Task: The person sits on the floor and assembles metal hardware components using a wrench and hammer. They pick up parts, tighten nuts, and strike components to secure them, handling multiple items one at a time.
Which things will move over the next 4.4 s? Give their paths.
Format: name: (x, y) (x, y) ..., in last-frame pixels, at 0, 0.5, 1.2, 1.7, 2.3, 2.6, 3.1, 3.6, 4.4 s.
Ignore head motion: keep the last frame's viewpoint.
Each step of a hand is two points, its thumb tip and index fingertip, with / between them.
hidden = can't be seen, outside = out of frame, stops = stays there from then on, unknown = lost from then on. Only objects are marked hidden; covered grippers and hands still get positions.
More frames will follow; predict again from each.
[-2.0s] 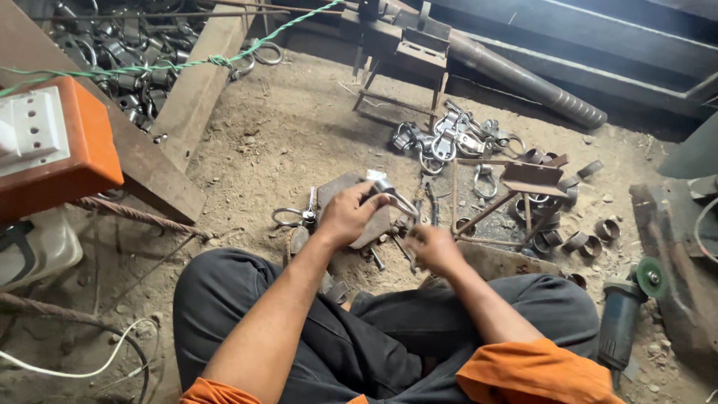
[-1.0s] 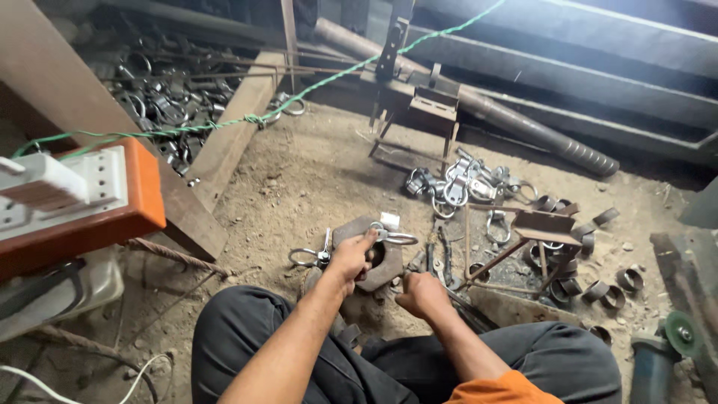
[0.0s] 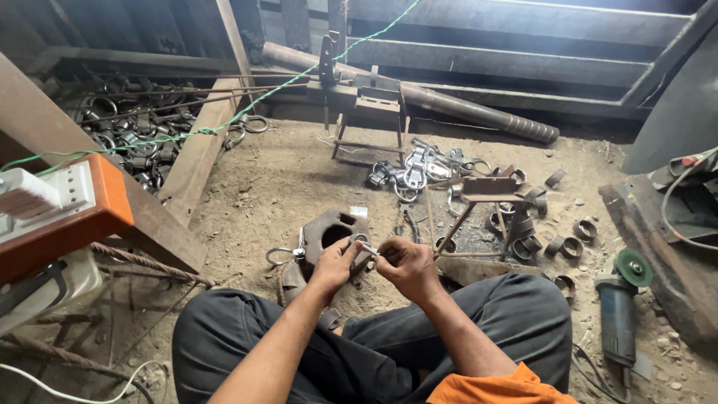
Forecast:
chrome ring hanger with flat bracket and bolt: (365, 246) (359, 235) (361, 231) (365, 229) (363, 228) (365, 228) (368, 232) (364, 238) (384, 230)
left hand: (361, 241)/(364, 246) (357, 234)/(348, 222) (361, 238)/(350, 217) (363, 239)/(356, 215) (362, 236)/(357, 212) (356, 234)/(358, 214) (357, 238)/(358, 215) (358, 241)/(360, 228) (377, 233)/(385, 257)
right hand: (377, 257)/(379, 255) (377, 250)/(377, 247) (369, 246)/(370, 240) (375, 245)/(374, 240) (375, 244)/(373, 240) (377, 242)/(371, 241) (376, 244)/(375, 242) (359, 253)/(367, 220) (377, 230)/(391, 214)

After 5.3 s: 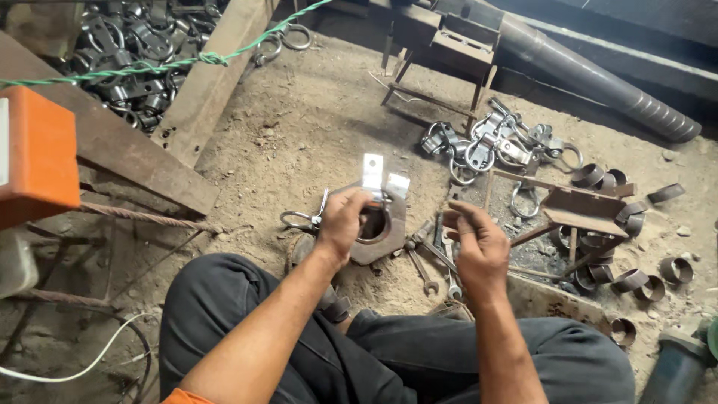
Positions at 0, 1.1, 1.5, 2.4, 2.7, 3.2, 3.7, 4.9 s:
chrome ring hanger with flat bracket and bolt: (374, 191) (311, 167) (311, 159) (295, 189) (256, 264) outside outside outside
left hand: (368, 194)/(378, 202) (294, 155)/(305, 168) (294, 151)/(306, 162) (293, 187)/(305, 199) (250, 277)/(267, 270) outside outside outside
right hand: (462, 218)/(451, 204) (370, 323)/(371, 300) (361, 335)/(381, 320) (359, 378)/(359, 363) outside/(340, 382) outside outside (387, 326)/(399, 326)

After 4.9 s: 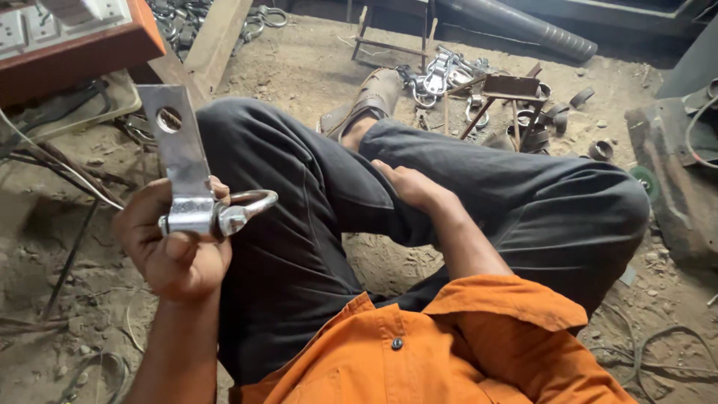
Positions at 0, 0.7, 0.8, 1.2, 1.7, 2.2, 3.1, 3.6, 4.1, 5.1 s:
chrome ring hanger with flat bracket and bolt: (197, 196) (198, 168) (235, 160) (277, 158) (290, 155) (299, 159) (370, 96) (368, 113) stops
left hand: (178, 236)/(207, 186) (184, 194)/(202, 160) (221, 182)/(228, 151) (270, 182)/(281, 158) (286, 177)/(290, 155) (296, 180)/(300, 156) (358, 90)/(369, 95) (362, 113)/(373, 120) (367, 106)/(371, 118) (363, 102)/(371, 113)
right hand: (377, 163)/(387, 183) (361, 206)/(354, 206) (357, 201)/(350, 201) (344, 159)/(343, 157) (339, 160)/(338, 158) (341, 187)/(340, 184) (406, 112)/(408, 95) (384, 124)/(382, 114) (382, 122)/(380, 117) (378, 119)/(377, 116)

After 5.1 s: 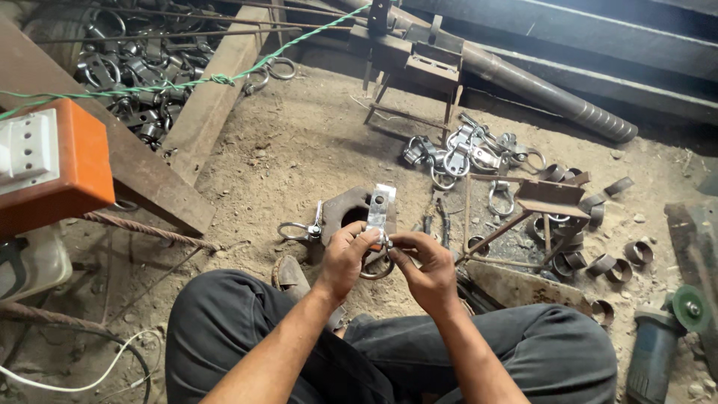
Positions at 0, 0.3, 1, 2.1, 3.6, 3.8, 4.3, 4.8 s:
chrome ring hanger with flat bracket and bolt: (377, 236) (387, 235) (382, 233) (359, 217) (359, 261) (353, 248) (346, 221) (334, 219)
small open-end steel wrench: (412, 276) (412, 276) hidden (414, 267) (389, 261) (383, 257) (378, 261) (398, 244)
left hand: (375, 229)/(384, 238) (388, 238)/(391, 228) (378, 229)/(392, 230) (352, 208)/(367, 213) (349, 233)/(346, 259) (341, 228)/(348, 249) (350, 228)/(342, 224) (321, 208)/(332, 227)
right hand: (393, 251)/(391, 240) (402, 239)/(399, 236) (402, 245)/(398, 235) (418, 275)/(422, 268) (394, 269)/(395, 257) (388, 266)/(387, 258) (390, 271)/(379, 281) (402, 260)/(394, 271)

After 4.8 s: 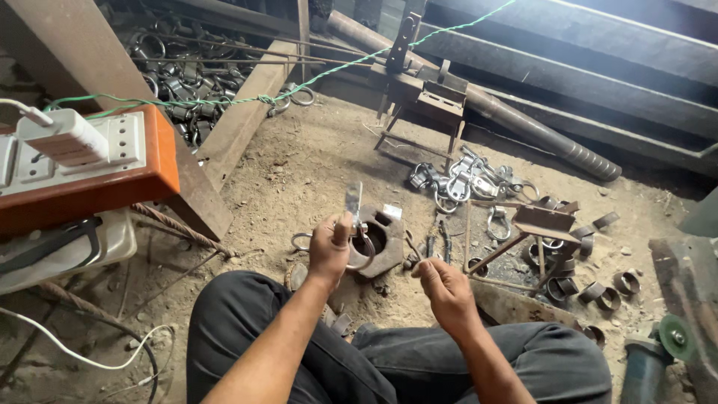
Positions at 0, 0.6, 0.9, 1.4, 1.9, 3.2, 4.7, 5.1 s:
chrome ring hanger with flat bracket and bolt: (357, 227) (382, 260) (380, 260) (376, 242) (380, 235) (383, 263) (374, 238) (382, 262)
small open-end steel wrench: (415, 251) (412, 265) (405, 269) (389, 275) (385, 275) (407, 270) (403, 269) (407, 264)
left hand: (347, 215)/(353, 234) (378, 231)/(380, 261) (375, 233)/(377, 262) (368, 226)/(363, 254) (371, 231)/(370, 250) (374, 232)/(380, 261) (360, 224)/(368, 246) (379, 238)/(382, 257)
right hand: (420, 265)/(411, 276) (413, 272)/(415, 261) (408, 276)/(411, 278) (395, 279)/(397, 299) (392, 282)/(392, 309) (409, 275)/(425, 285) (407, 270)/(403, 289) (411, 269)/(424, 277)

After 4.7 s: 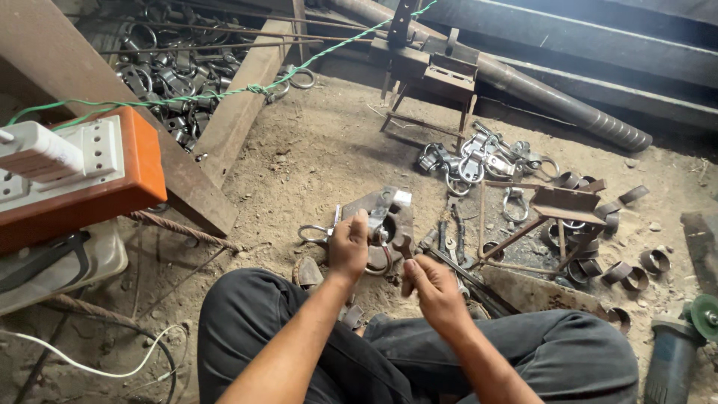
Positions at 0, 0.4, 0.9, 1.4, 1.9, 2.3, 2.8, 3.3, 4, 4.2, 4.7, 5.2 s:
chrome ring hanger with flat bracket and bolt: (376, 228) (385, 253) (381, 250) (377, 228) (367, 222) (381, 246) (381, 228) (384, 229) (375, 231) stops
small open-end steel wrench: (406, 260) (409, 256) (396, 260) (388, 260) (400, 257) (402, 254) (390, 256) (404, 249) (391, 252) (441, 245) (438, 263) hidden
left hand: (360, 215)/(370, 236) (381, 227)/(385, 248) (366, 224)/(378, 242) (354, 214)/(366, 237) (345, 210)/(361, 227) (370, 222)/(377, 244) (360, 213)/(370, 233) (362, 215)/(372, 242) (357, 213)/(364, 234) (356, 213)/(367, 232) (362, 215)/(376, 226) (346, 210)/(373, 235)
right hand: (410, 261)/(407, 281) (413, 261)/(428, 268) (398, 267)/(407, 272) (392, 268)/(392, 292) (403, 267)/(403, 291) (402, 260)/(417, 268) (398, 265)/(398, 290) (405, 253)/(410, 266) (394, 264)/(400, 272) (426, 266)/(443, 264) (461, 281)/(463, 279) (450, 274)/(462, 271)

